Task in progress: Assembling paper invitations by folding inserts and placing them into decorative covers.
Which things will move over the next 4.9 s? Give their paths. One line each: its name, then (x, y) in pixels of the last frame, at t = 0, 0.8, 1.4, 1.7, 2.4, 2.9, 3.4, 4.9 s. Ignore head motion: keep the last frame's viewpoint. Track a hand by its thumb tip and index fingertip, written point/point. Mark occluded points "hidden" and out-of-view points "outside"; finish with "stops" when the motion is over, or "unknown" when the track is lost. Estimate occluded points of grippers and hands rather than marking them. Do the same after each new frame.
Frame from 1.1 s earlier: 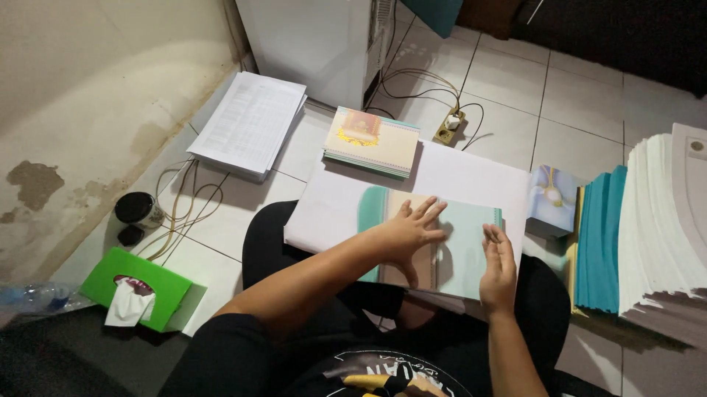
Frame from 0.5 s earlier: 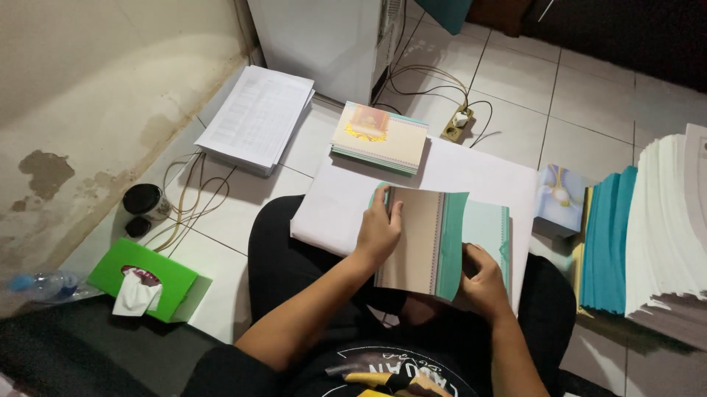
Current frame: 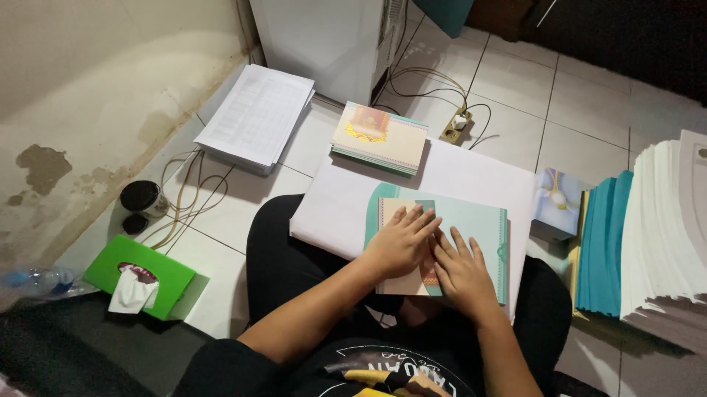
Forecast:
teal and beige invitation card: (407, 245) (409, 246) (407, 242) (408, 240) (400, 243) (400, 243) (401, 243) (443, 221)
left hand: (421, 246)/(440, 217) (421, 238)/(417, 208) (414, 237)/(416, 206) (418, 241)/(438, 221) (417, 238)/(431, 221) (421, 235)/(419, 208) (420, 233)/(414, 203) (409, 229)/(415, 224)
right hand: (436, 265)/(428, 240) (434, 238)/(427, 206) (422, 284)/(440, 246) (454, 261)/(457, 225) (442, 256)/(434, 236) (430, 269)/(429, 238) (424, 236)/(422, 206) (459, 248)/(476, 218)

